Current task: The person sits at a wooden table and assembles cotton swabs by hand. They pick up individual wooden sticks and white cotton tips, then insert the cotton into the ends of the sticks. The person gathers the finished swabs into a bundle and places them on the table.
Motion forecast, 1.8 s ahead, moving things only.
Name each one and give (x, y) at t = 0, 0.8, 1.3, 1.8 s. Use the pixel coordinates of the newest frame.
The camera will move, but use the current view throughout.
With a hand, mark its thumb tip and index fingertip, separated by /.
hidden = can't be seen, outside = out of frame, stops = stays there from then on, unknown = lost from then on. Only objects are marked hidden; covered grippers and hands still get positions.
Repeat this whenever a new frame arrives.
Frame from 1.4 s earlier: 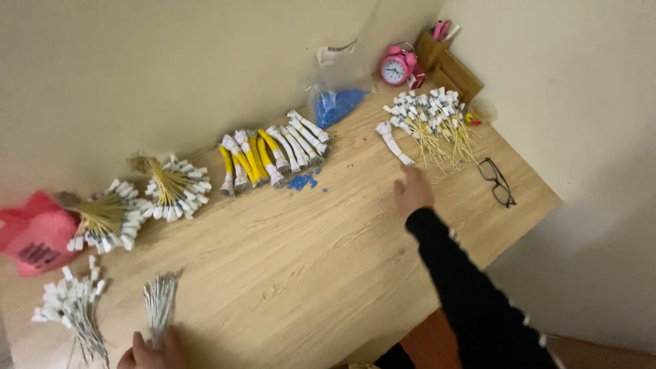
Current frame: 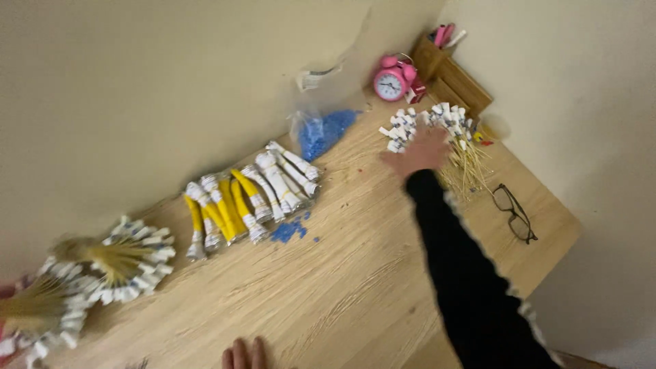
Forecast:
bunch of yellow sticks with white tips: (439, 146) (430, 129) (417, 220) (316, 330)
right hand: (381, 156)/(424, 115) (428, 154)/(454, 128) (412, 249)/(438, 227) (331, 347)/(339, 330)

